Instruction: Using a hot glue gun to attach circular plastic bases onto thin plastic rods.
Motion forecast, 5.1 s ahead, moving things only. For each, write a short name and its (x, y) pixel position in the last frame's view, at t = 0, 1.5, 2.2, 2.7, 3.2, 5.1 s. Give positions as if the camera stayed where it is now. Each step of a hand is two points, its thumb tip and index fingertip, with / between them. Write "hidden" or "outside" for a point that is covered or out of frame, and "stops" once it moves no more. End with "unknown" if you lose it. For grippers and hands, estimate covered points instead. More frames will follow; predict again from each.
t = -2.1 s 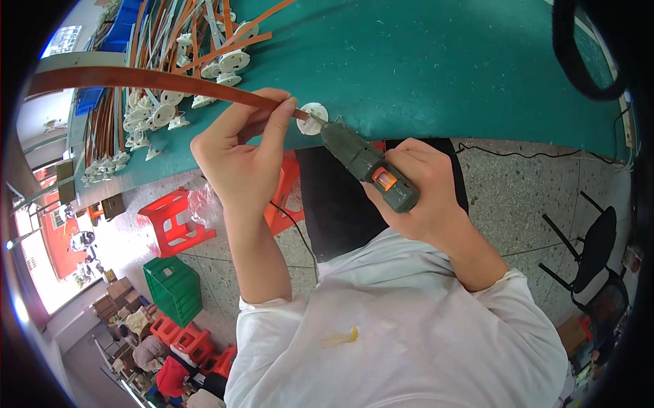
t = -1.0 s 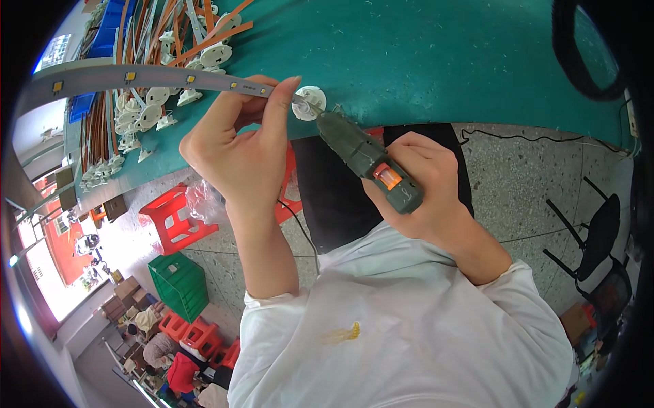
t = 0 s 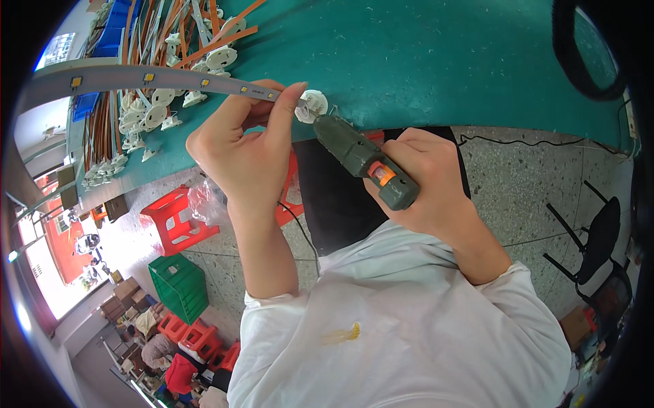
dark green hot glue gun: (361, 157) (526, 62) (595, 71) (594, 75) (596, 85) (462, 155)
orange-backed LED strip with round white base: (176, 79) (158, 132) hidden hidden hidden hidden
left hand: (293, 85)/(280, 91) (225, 97)/(214, 100) outside unknown
right hand: (375, 176)/(385, 168) (534, 92)/(509, 89) (588, 71)/(578, 61) (585, 77)/(579, 69) (585, 83)/(581, 75) (440, 162)/(440, 152)

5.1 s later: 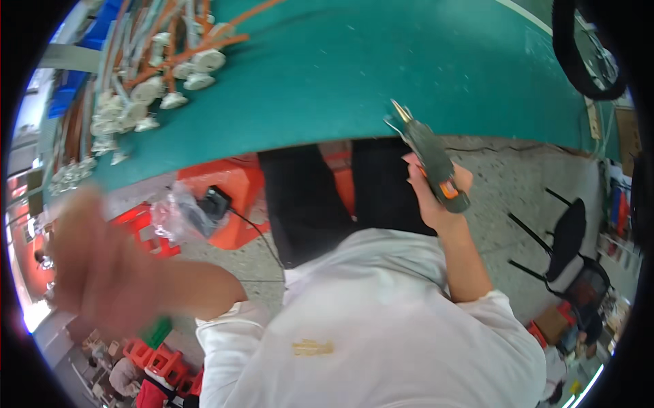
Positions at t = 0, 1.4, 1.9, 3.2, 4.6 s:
dark green hot glue gun: (433, 161) (433, 159) (434, 156) (386, 163) (377, 168)
orange-backed LED strip with round white base: hidden (67, 87) (73, 98) (216, 64) (236, 49)
left hand: (71, 250)/(88, 229) (97, 82)/(95, 77) (100, 91)/(101, 91) (309, 82)/(299, 81) (323, 89)/(315, 86)
right hand: (413, 168)/(413, 158) (421, 167)/(419, 158) (417, 165)/(417, 154) (381, 172)/(387, 149) (379, 178)/(388, 163)

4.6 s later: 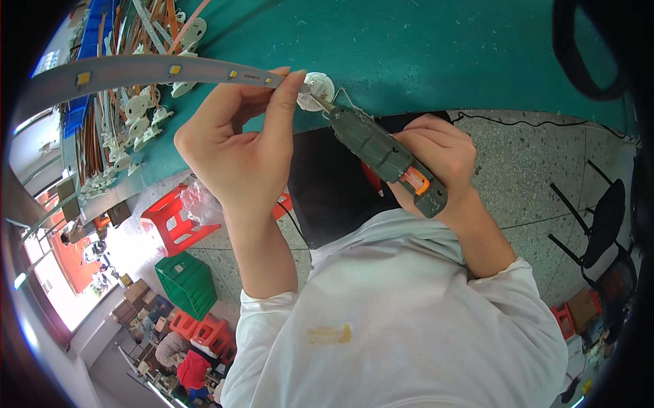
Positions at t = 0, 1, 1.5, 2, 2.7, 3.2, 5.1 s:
orange-backed LED strip with round white base: (176, 69) (174, 65) (174, 64) (169, 52) (155, 50) (152, 53) (166, 22)
left hand: (291, 78)/(280, 77) (294, 76)/(281, 75) (292, 77)/(280, 76) (287, 69)/(277, 78) (286, 68)/(278, 75) (282, 69)/(274, 76) (290, 67)/(292, 50)
right hand: (387, 166)/(395, 149) (397, 170)/(398, 157) (389, 170)/(397, 159) (387, 172)/(398, 160) (382, 171)/(394, 156) (388, 168)/(401, 161) (391, 171)/(401, 163)

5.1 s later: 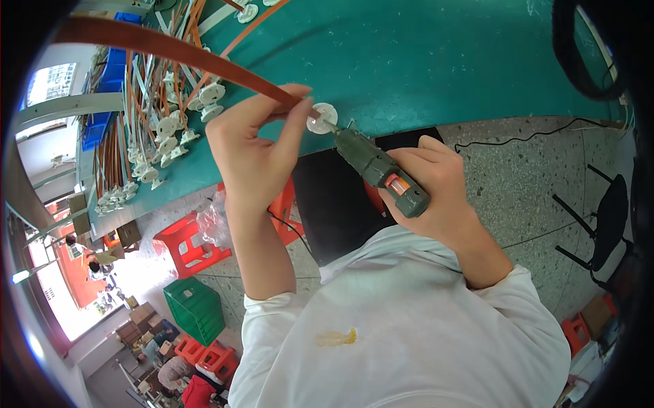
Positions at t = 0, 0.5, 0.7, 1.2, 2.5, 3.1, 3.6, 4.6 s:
dark green hot glue gun: (376, 167) (394, 190) (387, 180) (373, 164) (386, 189) (379, 182) stops
orange-backed LED strip with round white base: (204, 61) (248, 55) (245, 57) (170, 140) (201, 108) (226, 85) (225, 84) (225, 79)
left hand: (299, 103)/(301, 90) (300, 98)/(300, 86) (299, 98)/(299, 86) (227, 119)/(219, 111) (291, 114)/(287, 106) (306, 112)/(304, 102) stops
right hand: (384, 185)/(391, 177) (401, 208)/(407, 199) (394, 198)/(399, 189) (369, 166)/(374, 157) (378, 211)/(379, 193) (383, 201)/(387, 182) (386, 199)/(386, 183) (388, 196)/(393, 187)

